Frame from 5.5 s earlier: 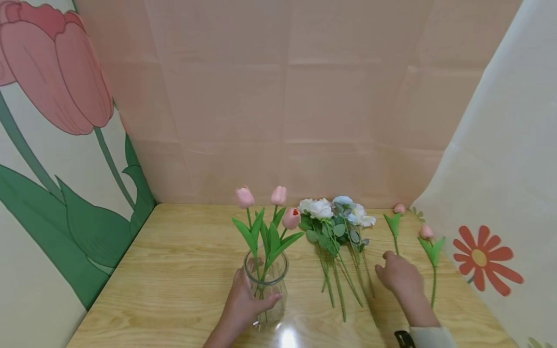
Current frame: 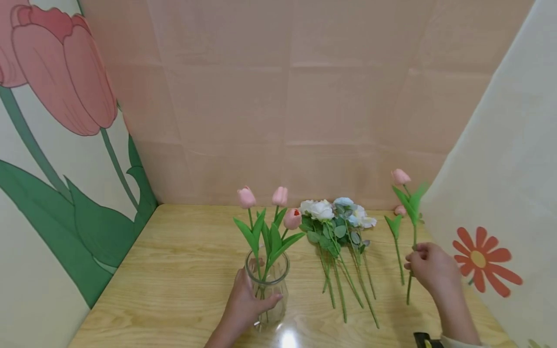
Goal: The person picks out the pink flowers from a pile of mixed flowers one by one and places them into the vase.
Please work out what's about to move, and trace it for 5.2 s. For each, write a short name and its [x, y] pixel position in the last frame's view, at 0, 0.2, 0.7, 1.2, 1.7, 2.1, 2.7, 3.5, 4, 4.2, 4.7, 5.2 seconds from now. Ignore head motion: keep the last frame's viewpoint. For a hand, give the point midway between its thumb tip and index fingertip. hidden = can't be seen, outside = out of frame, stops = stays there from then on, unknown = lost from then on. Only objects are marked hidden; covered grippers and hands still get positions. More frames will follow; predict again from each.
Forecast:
pink tulip with green leaves: [415, 223] [408, 221] [393, 213] [383, 207] [372, 204] [365, 200] [352, 195] [331, 190] [314, 189] [310, 191] [301, 196] [289, 202]
right hand: [430, 250] [425, 248] [405, 243] [391, 239] [378, 234] [369, 233] [353, 231] [328, 226] [313, 225] [309, 224] [303, 228] [295, 235]

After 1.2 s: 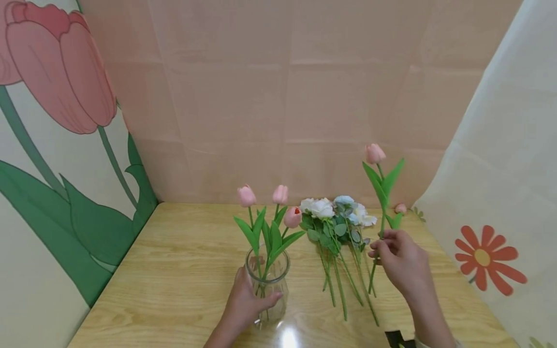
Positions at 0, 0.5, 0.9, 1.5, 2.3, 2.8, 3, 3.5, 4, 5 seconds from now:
pink tulip with green leaves: [385, 206] [374, 202] [366, 198] [354, 193] [332, 188] [315, 187] [311, 189] [302, 194] [289, 201] [278, 220]
right hand: [393, 238] [380, 233] [370, 232] [355, 229] [330, 225] [314, 224] [310, 223] [304, 227] [296, 234] [289, 251]

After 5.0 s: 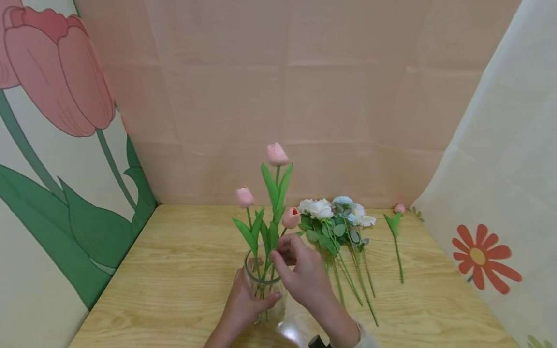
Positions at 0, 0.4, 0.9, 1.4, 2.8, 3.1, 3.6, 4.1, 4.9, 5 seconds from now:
pink tulip with green leaves: [277, 220] [267, 252] stops
right hand: [288, 252] [287, 257] [289, 255] [304, 249] [372, 238] [380, 239] [389, 241] [397, 243] [404, 246] [404, 246]

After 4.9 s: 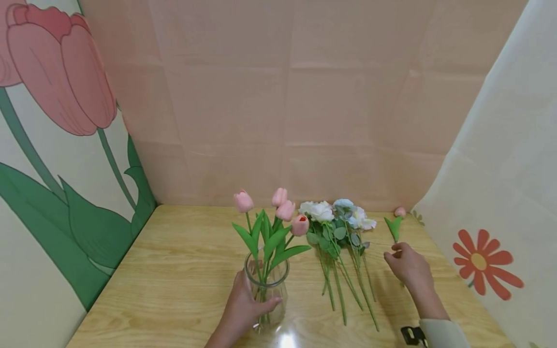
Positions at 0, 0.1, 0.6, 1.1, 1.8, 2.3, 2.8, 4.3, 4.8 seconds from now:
pink tulip with green leaves: [396, 240] [396, 240] [396, 240] [396, 240] [396, 240] [396, 241] hidden [405, 231] [407, 224]
right hand: [405, 250] [405, 250] [409, 252] [411, 254] [414, 259] [413, 265] unknown

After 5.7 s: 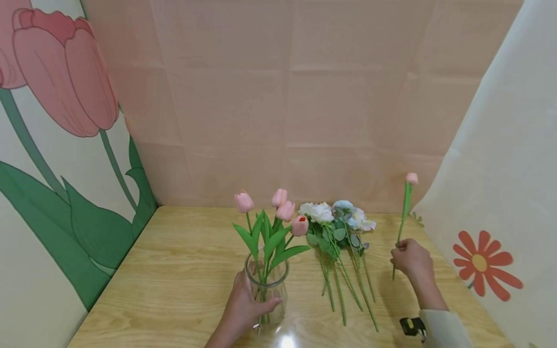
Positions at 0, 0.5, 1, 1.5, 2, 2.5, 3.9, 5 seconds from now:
pink tulip with green leaves: [403, 218] [399, 215] [394, 212] [389, 208] [380, 202] [367, 198] [322, 193] [291, 199]
right hand: [413, 248] [410, 247] [403, 246] [396, 243] [385, 240] [372, 239] [318, 241] [292, 243]

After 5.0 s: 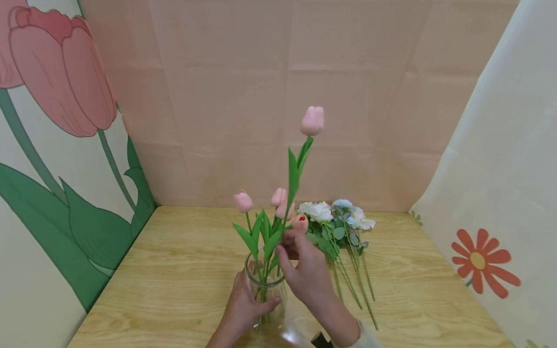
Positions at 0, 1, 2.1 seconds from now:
pink tulip with green leaves: [291, 198] [281, 213] [267, 249]
right hand: [292, 243] [287, 255] unknown

